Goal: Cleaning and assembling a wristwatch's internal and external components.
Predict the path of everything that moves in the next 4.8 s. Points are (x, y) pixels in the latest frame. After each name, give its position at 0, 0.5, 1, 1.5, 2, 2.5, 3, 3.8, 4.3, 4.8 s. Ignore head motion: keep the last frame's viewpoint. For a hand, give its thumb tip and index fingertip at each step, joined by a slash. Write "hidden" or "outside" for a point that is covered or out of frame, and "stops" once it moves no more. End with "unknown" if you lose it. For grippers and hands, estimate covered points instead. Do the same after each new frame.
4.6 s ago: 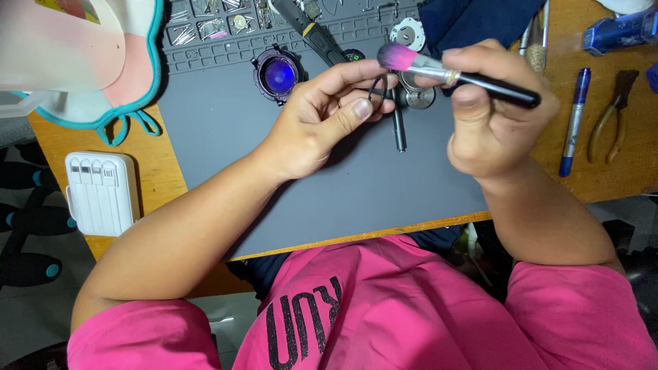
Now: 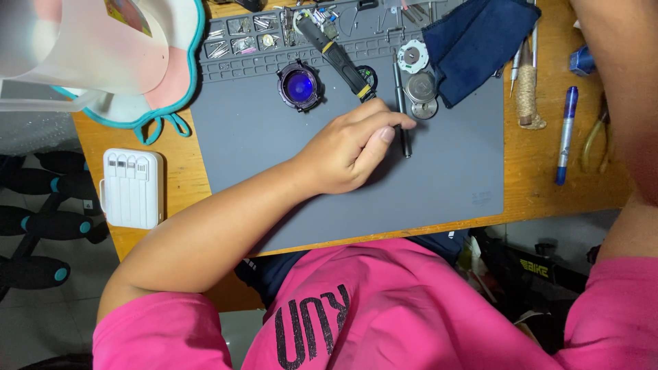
pink-bristled brush with black handle: hidden hidden (408, 48) (437, 101) (453, 102) (425, 108) (448, 97) (446, 105) (448, 100) (471, 90)
black inner watch ring: hidden hidden hidden (375, 99) (387, 89) (390, 102) (380, 91) (390, 109) (394, 101) (394, 104)
left hand: (389, 132)/(411, 124) (391, 131)/(414, 121) (377, 115)/(405, 105) (365, 98)/(389, 76) (380, 104)/(390, 63) (382, 112)/(396, 84) (372, 102)/(385, 68) (401, 133)/(374, 59) (401, 125)/(383, 59) (403, 131)/(374, 57)

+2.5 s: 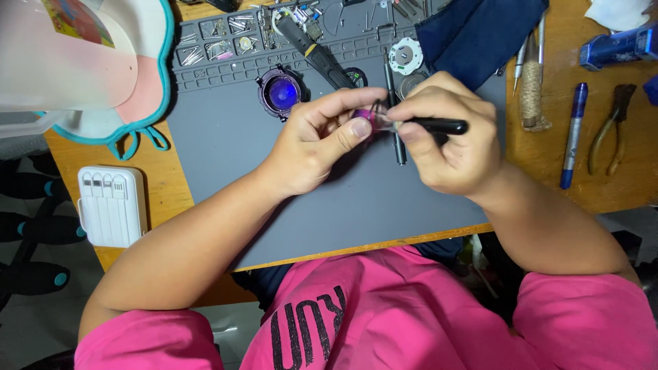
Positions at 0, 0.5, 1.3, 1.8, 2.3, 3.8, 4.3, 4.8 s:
pink-bristled brush with black handle: (411, 123) (434, 116) (433, 122) (436, 114) (460, 105) (429, 118) (422, 127) (416, 135)
black inner watch ring: (376, 113) (365, 102) (376, 120) (380, 113) (380, 115) (382, 121) (375, 127) (369, 133)
left hand: (367, 125)/(382, 94) (356, 115)/(370, 76) (389, 143)/(357, 69) (389, 136)/(367, 70) (391, 142)/(357, 68) outside outside unknown
right hand: (403, 121)/(394, 113) (437, 123)/(427, 101) (428, 130)/(419, 107) (428, 105)/(421, 105) (454, 97)/(449, 95) (398, 112)/(403, 121) unknown

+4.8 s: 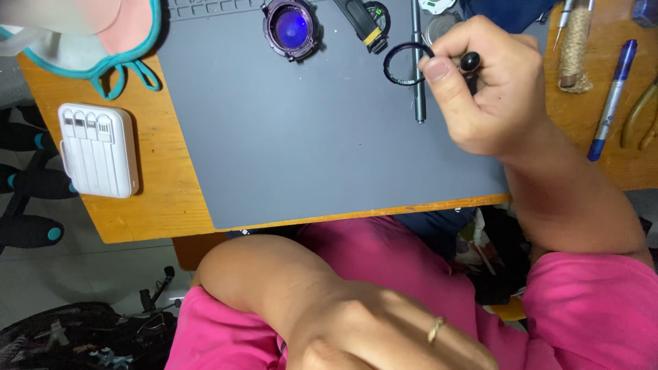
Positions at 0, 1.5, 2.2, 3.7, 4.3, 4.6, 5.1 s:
pink-bristled brush with black handle: (470, 67) (493, 24) (526, 10) (484, 47) (486, 42) (487, 54) (500, 61)
black inner watch ring: (409, 64) (415, 30) (407, 32) (406, 23) (414, 57) stops
right hand: (430, 58)/(440, 71) outside/(457, 15) (508, 12)/(493, 5) (487, 49)/(478, 29) (486, 37)/(472, 37) (473, 40)/(469, 47) (491, 50)/(479, 42)

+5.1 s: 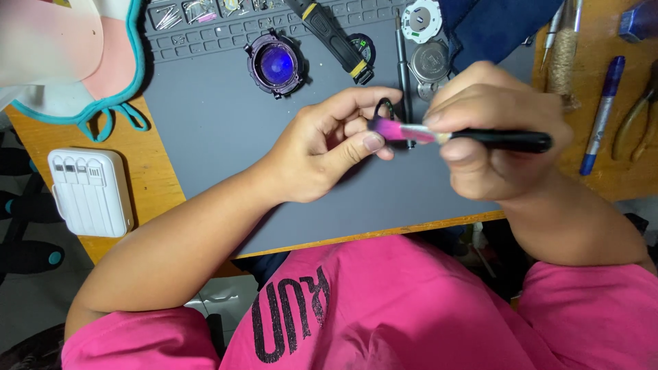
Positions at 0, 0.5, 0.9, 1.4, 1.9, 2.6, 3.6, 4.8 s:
pink-bristled brush with black handle: (460, 137) (471, 136) (440, 133) (495, 104) (437, 117) (431, 114) (406, 154) (395, 158)
black inner watch ring: (383, 117) (383, 115) (381, 109) (367, 107) (374, 122) (378, 125) (365, 142) (358, 136)
dark watch case with blue crystal: (276, 64) (276, 64) (276, 64) (276, 64) (276, 64) (276, 64) (345, 130) (347, 127)
left hand: (378, 138)/(394, 95) (375, 139)/(390, 88) (375, 135)/(390, 83) (382, 128)/(371, 80) (395, 147)/(369, 103) (299, 123)/(225, 52) (337, 180)/(331, 93) (329, 146)/(331, 100)
right hand: (449, 132)/(441, 115) (456, 127)/(438, 128) (437, 132)/(430, 115) (485, 106)/(458, 101) (426, 114)/(422, 105) (394, 115)/(386, 98) (374, 160)/(376, 145) (376, 143)/(368, 147)

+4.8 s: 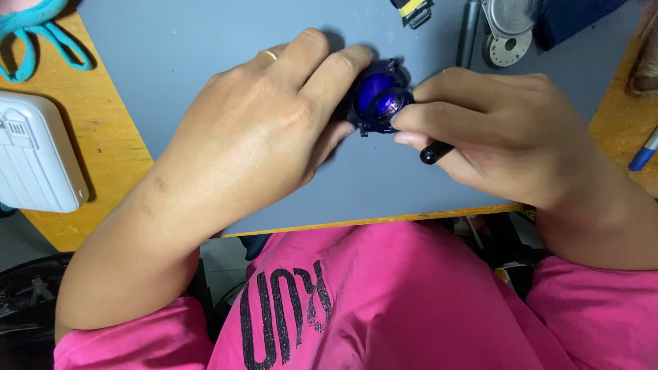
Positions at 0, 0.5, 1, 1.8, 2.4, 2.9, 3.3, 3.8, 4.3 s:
pink-bristled brush with black handle: (442, 148) (433, 150) (421, 151) (410, 151) (414, 145) (412, 146) (411, 143) stops
left hand: (349, 124)/(360, 52) (350, 135)/(371, 38) (354, 142)/(370, 41) (364, 137)/(369, 47) (360, 136)/(372, 54) (371, 140)/(370, 52) (370, 140)/(371, 55) (368, 140)/(370, 56) (363, 143)/(373, 62)
right hand: (415, 122)/(406, 128) (395, 132)/(396, 126) (401, 125)/(394, 127) (399, 128)/(391, 129) (397, 124)/(389, 121) (399, 124)/(392, 125) (401, 123)/(395, 124) (410, 130)/(395, 124) (410, 132)/(395, 123)

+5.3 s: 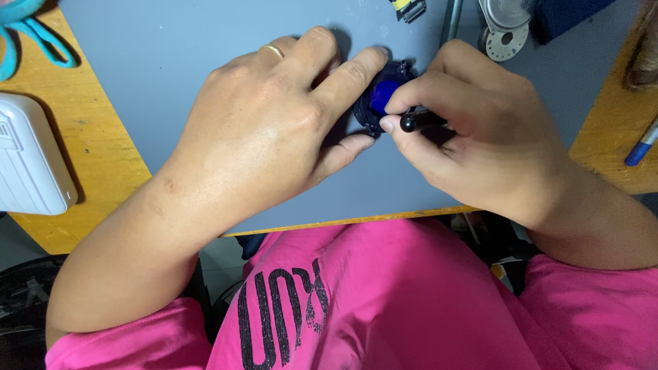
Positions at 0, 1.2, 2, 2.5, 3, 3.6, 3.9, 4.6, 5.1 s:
pink-bristled brush with black handle: (426, 121) (414, 125) (436, 115) (422, 161) (405, 171) (475, 66) (496, 64) stops
left hand: (364, 136)/(376, 52) (363, 136)/(372, 51) (367, 142)/(378, 51) (370, 140)/(374, 48) (373, 136)/(368, 48) (367, 143)/(361, 52) (367, 145)/(360, 54) (377, 140)/(361, 56) (372, 141)/(361, 59)
right hand: (394, 111)/(400, 116) (391, 111)/(390, 118) (400, 102)/(402, 109) (405, 130)/(394, 117) (416, 133)/(389, 114) (438, 90)/(466, 43) (397, 145)/(382, 113) (374, 146)/(375, 107) (370, 156)/(370, 103)

